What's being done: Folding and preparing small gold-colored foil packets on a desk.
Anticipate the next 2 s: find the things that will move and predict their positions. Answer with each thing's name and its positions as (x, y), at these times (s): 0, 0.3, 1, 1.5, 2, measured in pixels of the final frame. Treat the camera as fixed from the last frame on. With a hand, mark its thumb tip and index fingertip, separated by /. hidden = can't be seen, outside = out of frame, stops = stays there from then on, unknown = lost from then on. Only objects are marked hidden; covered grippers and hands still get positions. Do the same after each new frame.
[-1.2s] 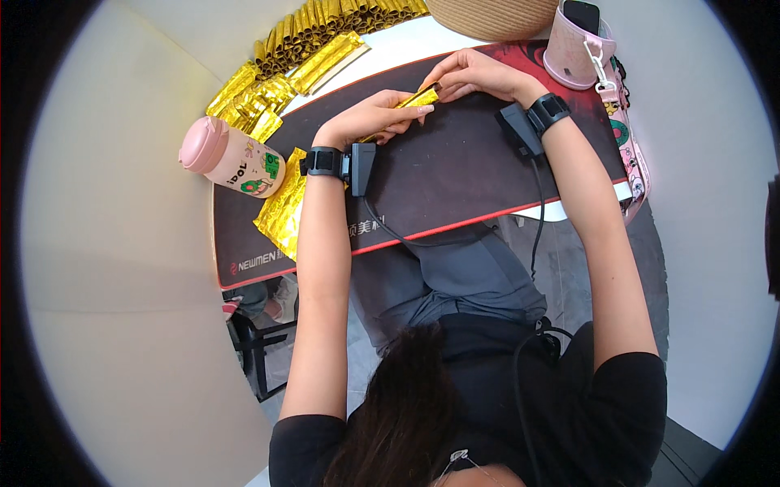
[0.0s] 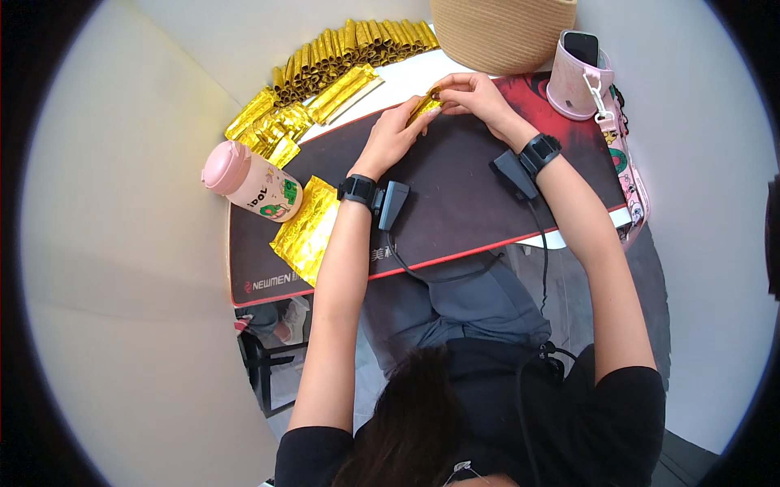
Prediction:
rolled gold foil tube: (423, 108) (423, 104) (416, 124) (418, 137) (418, 135)
left hand: (434, 114)/(429, 115) (431, 108)/(424, 110) (421, 102)/(432, 130) (429, 122)/(445, 134) (428, 122)/(428, 148)
right hand: (439, 94)/(432, 91) (441, 90)/(432, 87) (446, 97)/(434, 95) (448, 116)/(439, 114) (445, 120)/(440, 120)

